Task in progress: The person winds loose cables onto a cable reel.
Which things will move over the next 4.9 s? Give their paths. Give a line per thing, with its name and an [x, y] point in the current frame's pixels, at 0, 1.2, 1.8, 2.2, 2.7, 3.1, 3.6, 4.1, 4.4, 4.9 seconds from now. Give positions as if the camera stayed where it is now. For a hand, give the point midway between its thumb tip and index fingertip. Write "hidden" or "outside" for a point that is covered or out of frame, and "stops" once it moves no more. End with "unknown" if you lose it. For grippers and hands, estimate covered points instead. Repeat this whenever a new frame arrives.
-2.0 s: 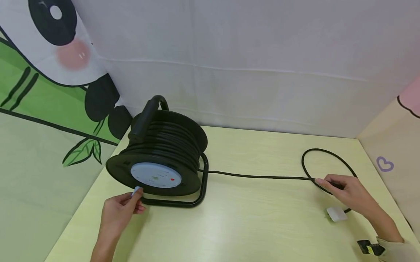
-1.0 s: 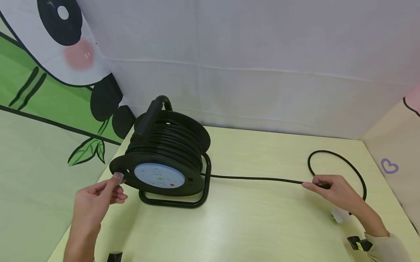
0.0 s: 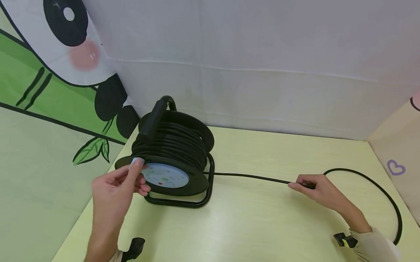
black cable with white plug: [299, 184] [300, 176] [299, 172] [308, 170] [306, 170] [303, 173] [302, 173] [290, 174] [280, 174] [270, 175]
left hand: [140, 164] [187, 182] [200, 194] [195, 200] [184, 200] [177, 200] [162, 196] [146, 190] [138, 186] [127, 178]
right hand: [290, 188] [262, 184] [301, 177] [314, 176] [311, 176] [309, 180] [312, 181] [308, 183] [305, 183] [298, 184]

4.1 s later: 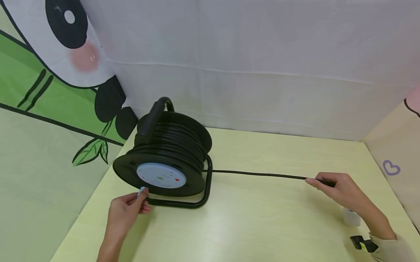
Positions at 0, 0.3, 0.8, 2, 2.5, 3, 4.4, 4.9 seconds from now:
black cable with white plug: [289, 176] [279, 177] [268, 177] [257, 179] [249, 184] [243, 186] [219, 188] [213, 183]
left hand: [143, 191] [135, 187] [124, 179] [136, 165] [157, 169] [182, 177] [198, 197] [195, 200]
right hand: [307, 186] [304, 186] [297, 186] [275, 189] [260, 192] [247, 193] [213, 186] [211, 184]

